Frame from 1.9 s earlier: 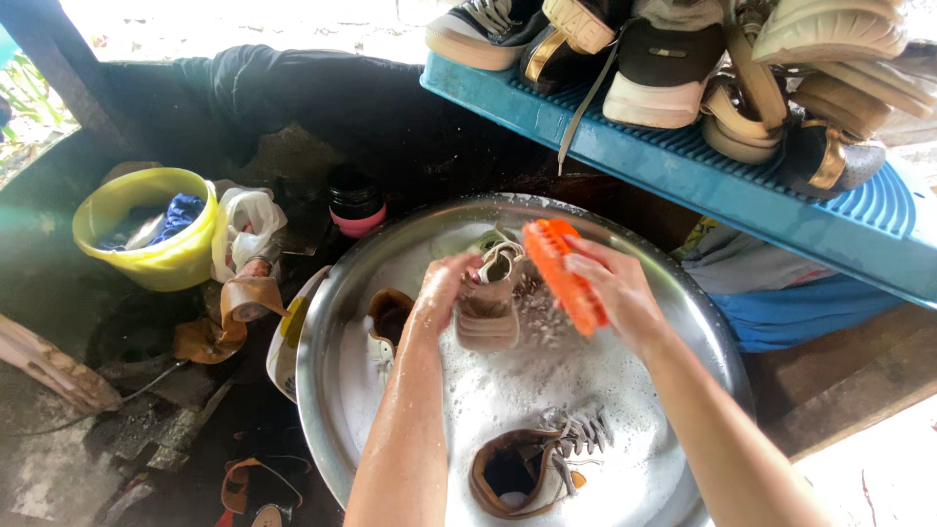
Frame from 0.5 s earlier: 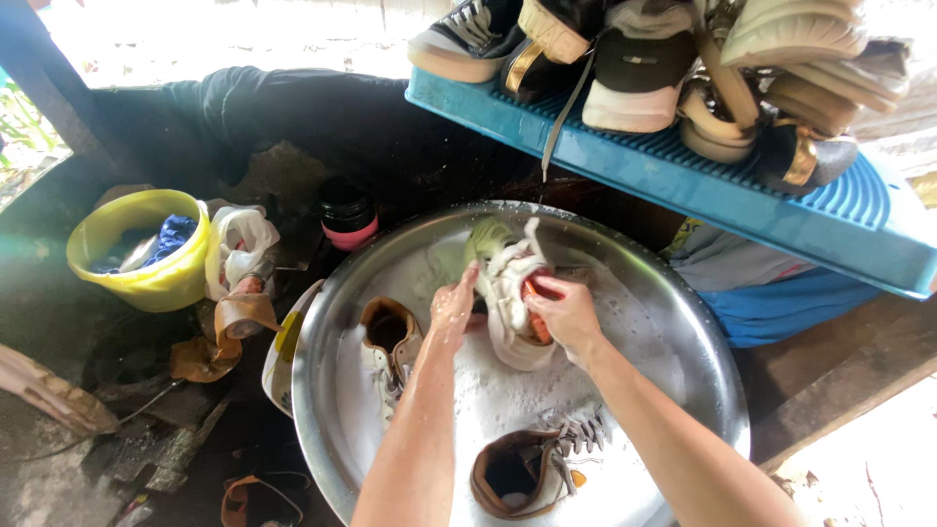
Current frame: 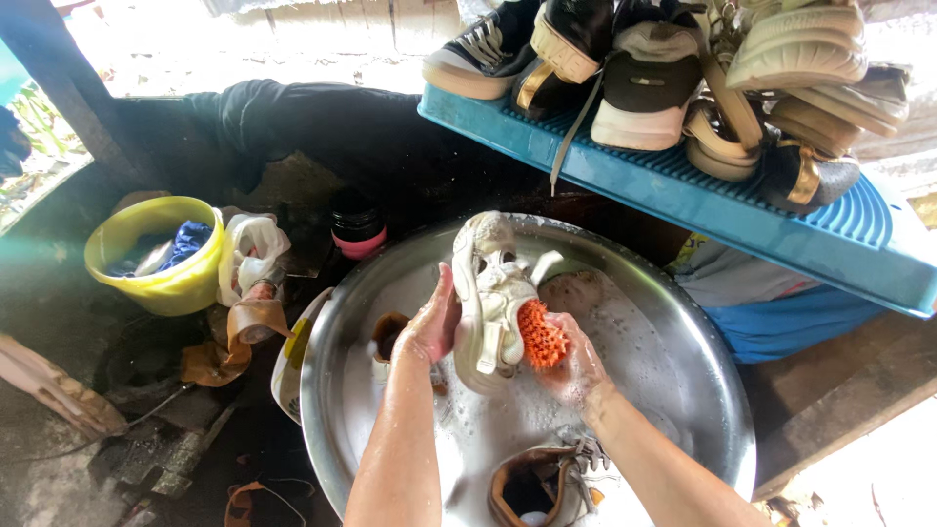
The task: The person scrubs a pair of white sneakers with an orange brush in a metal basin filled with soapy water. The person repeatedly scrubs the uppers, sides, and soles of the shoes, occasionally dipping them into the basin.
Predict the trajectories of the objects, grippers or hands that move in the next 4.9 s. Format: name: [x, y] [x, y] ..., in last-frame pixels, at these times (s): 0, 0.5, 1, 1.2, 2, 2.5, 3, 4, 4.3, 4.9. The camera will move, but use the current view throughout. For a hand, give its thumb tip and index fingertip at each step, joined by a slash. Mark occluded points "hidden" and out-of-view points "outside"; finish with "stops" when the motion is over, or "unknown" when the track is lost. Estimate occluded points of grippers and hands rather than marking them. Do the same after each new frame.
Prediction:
white strapped sneaker: [489, 303] [485, 292] [488, 284] [499, 286] [515, 294] [516, 296] [515, 304] [498, 294] [518, 304] [518, 305]
orange scrub brush: [540, 335] [534, 327] [526, 317] [532, 293] [535, 257] [540, 274] [541, 276] [533, 304] [541, 266] [541, 263]
left hand: [445, 258]/[471, 275] [466, 256]/[499, 262] [464, 248]/[495, 263] [477, 251]/[509, 269] [489, 257]/[510, 264] [489, 259]/[521, 275] [488, 263]/[515, 274] [476, 260]/[507, 274] [498, 266]/[515, 283] [498, 269]/[519, 281]
right hand: [545, 314]/[523, 316] [498, 290]/[505, 280] [515, 364]/[514, 309] [538, 339]/[531, 322] [543, 303]/[539, 295] [533, 327]/[538, 315] [538, 332]/[542, 326] [533, 341]/[536, 328] [540, 308]/[545, 309] [546, 316]/[546, 317]

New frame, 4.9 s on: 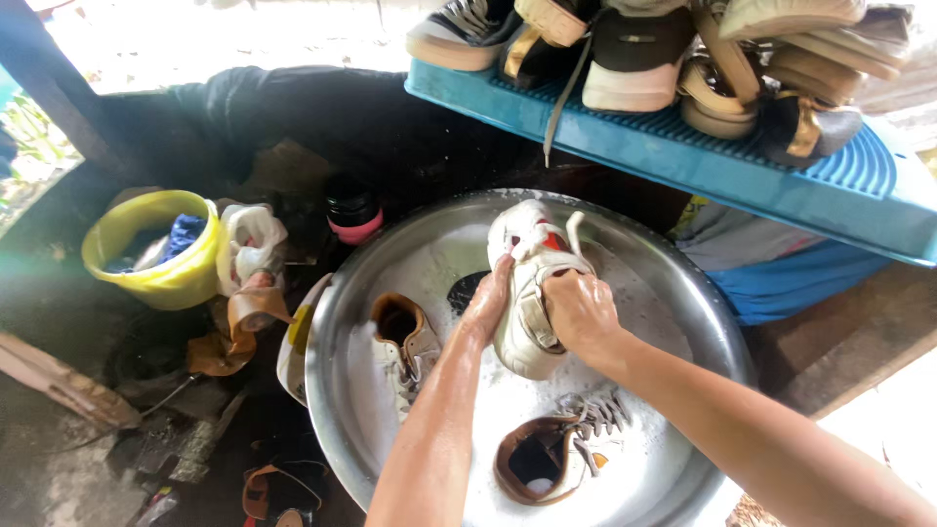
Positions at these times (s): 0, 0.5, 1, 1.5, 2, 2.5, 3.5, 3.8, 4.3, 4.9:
white strapped sneaker: [530, 288] [522, 283] [506, 266] [528, 285] [512, 268] [491, 251] [524, 273] [540, 286] [495, 260] [499, 261]
orange scrub brush: [552, 246] [562, 326] [545, 316] [554, 271] [550, 302] [517, 300] [571, 305] [575, 278] [551, 317] [551, 332]
left hand: [509, 253]/[531, 265] [498, 244]/[508, 265] [477, 249]/[503, 247] [506, 251]/[532, 263] [476, 253]/[507, 252] [440, 244]/[492, 239] [502, 243]/[520, 267] [511, 252]/[532, 266] [461, 246]/[488, 242] [467, 234]/[495, 242]
right hand: [558, 299]/[558, 300] [567, 365]/[551, 341] [552, 323]/[548, 305] [566, 321]/[568, 307] [560, 302]/[550, 312] [530, 340]/[523, 299] [600, 350]/[581, 321] [588, 321]/[584, 313] [559, 327]/[551, 343] [574, 366]/[544, 342]

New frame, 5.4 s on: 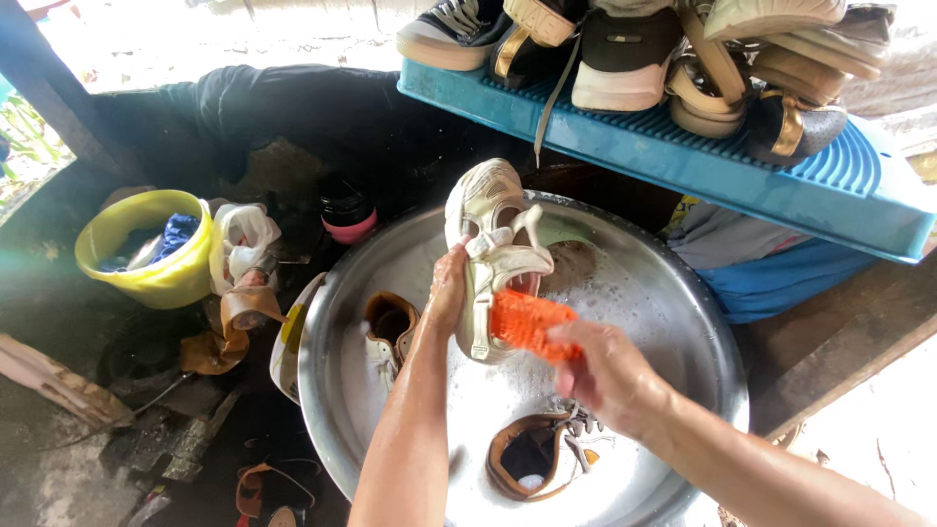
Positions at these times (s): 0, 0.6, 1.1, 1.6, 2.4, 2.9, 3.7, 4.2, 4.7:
white strapped sneaker: [492, 258] [515, 273] [514, 274] [489, 270] [478, 261] [504, 268] [491, 268] [480, 268] [454, 246]
orange scrub brush: [533, 325] [537, 256] [534, 250] [530, 329] [525, 316] [523, 292] [531, 303] [535, 318] [558, 346]
left hand: [461, 239]/[489, 246] [481, 247]/[510, 252] [477, 249]/[506, 254] [467, 238]/[479, 248] [441, 237]/[471, 240] [461, 244]/[489, 252] [462, 239]/[486, 257] [458, 238]/[471, 259] [416, 245]/[435, 238]
right hand: [554, 342]/[547, 345] [523, 296]/[529, 287] [522, 297]/[523, 290] [554, 372]/[526, 329] [571, 341]/[517, 315] [519, 323]/[515, 301] [535, 342]/[526, 318] [544, 348]/[527, 317] [568, 333]/[560, 336]

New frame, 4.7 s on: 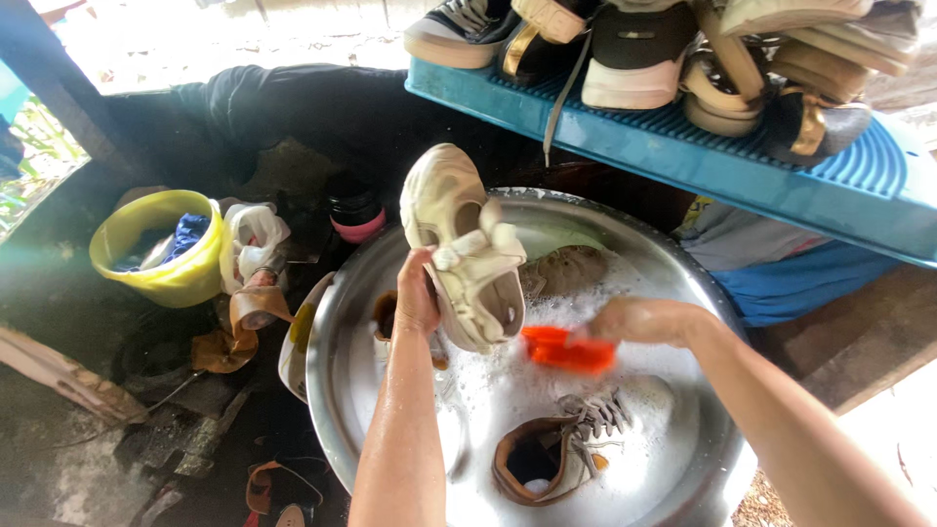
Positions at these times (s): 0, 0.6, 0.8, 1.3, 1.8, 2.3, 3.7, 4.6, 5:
white strapped sneaker: [463, 249] [458, 276] [472, 281] [477, 261] [489, 270] [499, 283] [542, 330] [524, 335] [511, 352]
orange scrub brush: [568, 351] [551, 369] [551, 369] [559, 361] [565, 354] [545, 269] [557, 219] [541, 215] [535, 260]
left hand: [425, 248]/[444, 241] [426, 253]/[448, 261] [440, 257]/[456, 265] [503, 268]/[445, 230] [463, 237]/[475, 239] [476, 238]/[480, 237] [513, 266]/[545, 292] [506, 255]/[521, 263] [511, 267]/[512, 263]
right hand: [579, 338]/[570, 341] [573, 282]/[553, 287] [515, 235]/[501, 251] [544, 395]/[501, 354] [561, 378]/[560, 360] [541, 265]/[553, 236] [535, 210]/[549, 197] [531, 217]/[536, 204] [526, 278]/[532, 254]

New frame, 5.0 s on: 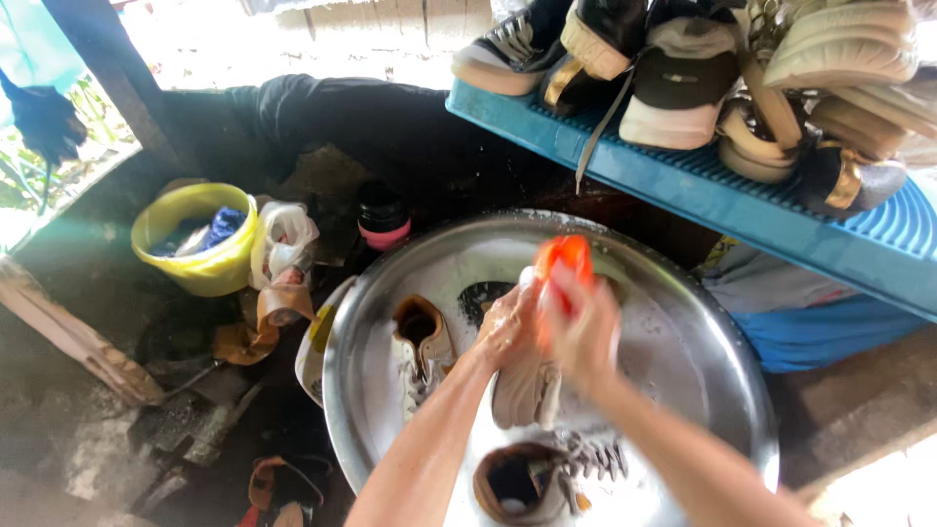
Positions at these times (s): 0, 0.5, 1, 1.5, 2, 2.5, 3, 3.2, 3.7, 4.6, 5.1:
white strapped sneaker: [527, 366] [519, 356] [526, 363] [529, 357] [523, 348] [518, 333] [530, 341] [517, 363] [525, 348] [539, 330] [534, 346]
orange scrub brush: [562, 278] [574, 262] [562, 272] [604, 252] [586, 283] [603, 354] [560, 273] [506, 325] [528, 281] [606, 345] [547, 265]
left hand: [537, 282]/[537, 278] [564, 338]/[535, 277] [558, 349]/[540, 289] [564, 351]/[554, 277] [540, 335]/[545, 267] [519, 255]/[542, 275] [537, 264]/[545, 262] [524, 256]/[543, 262] [527, 253]/[549, 261] [533, 304]/[545, 263] [550, 331]/[547, 277]
right hand: [551, 294]/[559, 271] [559, 280]/[561, 272] [567, 278]/[547, 283] [606, 262]/[597, 248] [596, 275]/[577, 265] [590, 382]/[592, 339] [535, 295]/[552, 255] [528, 331]/[515, 290] [520, 306]/[543, 257] [612, 374]/[606, 338] [535, 300]/[554, 254]

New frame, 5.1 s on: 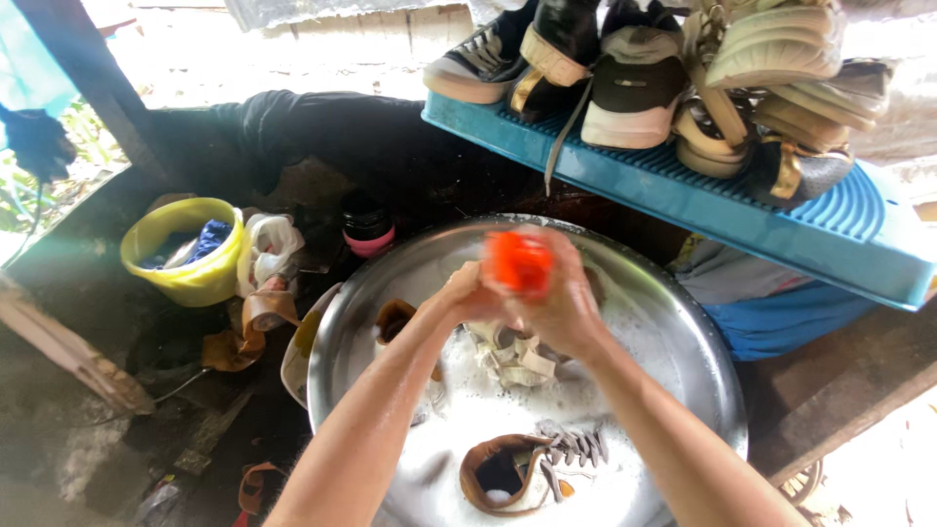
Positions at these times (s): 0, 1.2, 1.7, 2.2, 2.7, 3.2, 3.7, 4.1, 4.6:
white strapped sneaker: [512, 343] [502, 321] [518, 315] [541, 327] [535, 308] [551, 318] [528, 331] [523, 332] [516, 347]
orange scrub brush: [518, 263] [533, 269] [520, 287] [516, 297] [499, 326] [524, 284] [534, 275] [592, 309] [616, 343]
left hand: [526, 327]/[524, 276] [493, 257]/[493, 255] [501, 255]/[515, 265] [510, 249]/[525, 259] [511, 250]/[526, 258] [513, 257]/[533, 266] [513, 257]/[523, 272] [503, 281]/[504, 283] [500, 303]/[486, 305]
right hand: [509, 298]/[524, 253] [519, 284]/[542, 235] [529, 263]/[538, 247] [548, 267]/[525, 267] [495, 301]/[516, 265] [509, 276]/[534, 249] [529, 256]/[542, 249] [573, 303]/[608, 263] [594, 322]/[635, 322]

